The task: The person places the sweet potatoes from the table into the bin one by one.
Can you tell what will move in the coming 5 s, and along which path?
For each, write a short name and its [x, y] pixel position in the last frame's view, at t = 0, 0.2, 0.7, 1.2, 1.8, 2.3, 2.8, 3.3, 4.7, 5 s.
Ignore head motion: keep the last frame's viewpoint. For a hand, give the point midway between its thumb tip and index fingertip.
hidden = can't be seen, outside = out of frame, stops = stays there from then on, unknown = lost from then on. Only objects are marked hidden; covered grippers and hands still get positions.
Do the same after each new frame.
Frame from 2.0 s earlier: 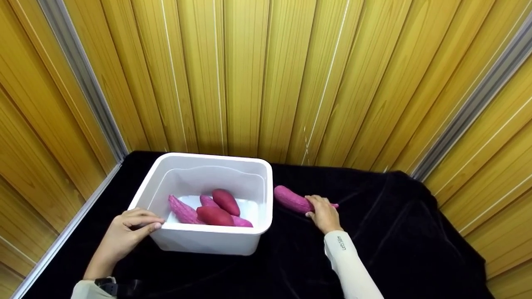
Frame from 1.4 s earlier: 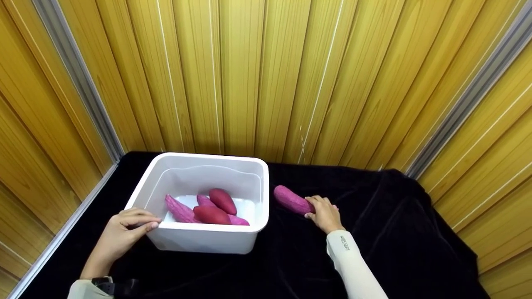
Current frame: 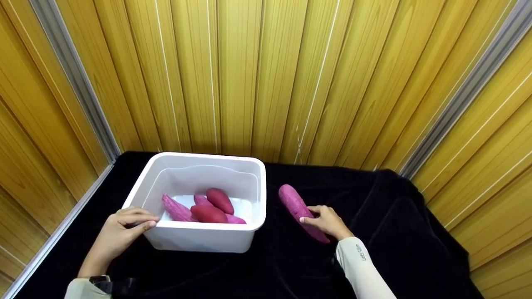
long purple sweet potato: [302, 214] [302, 216] [304, 221] [302, 226] [298, 230] [297, 228] [297, 226] [297, 222] [297, 211] [297, 209]
right hand: [307, 216] [308, 217] [309, 221] [307, 226] [305, 231] [304, 230] [304, 228] [305, 224] [305, 213] [305, 213]

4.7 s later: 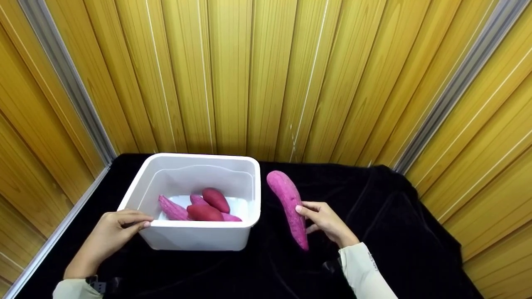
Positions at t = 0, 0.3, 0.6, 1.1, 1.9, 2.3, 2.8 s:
long purple sweet potato: [292, 208] [292, 206] [292, 205] [288, 198] [283, 188] [275, 185] hidden

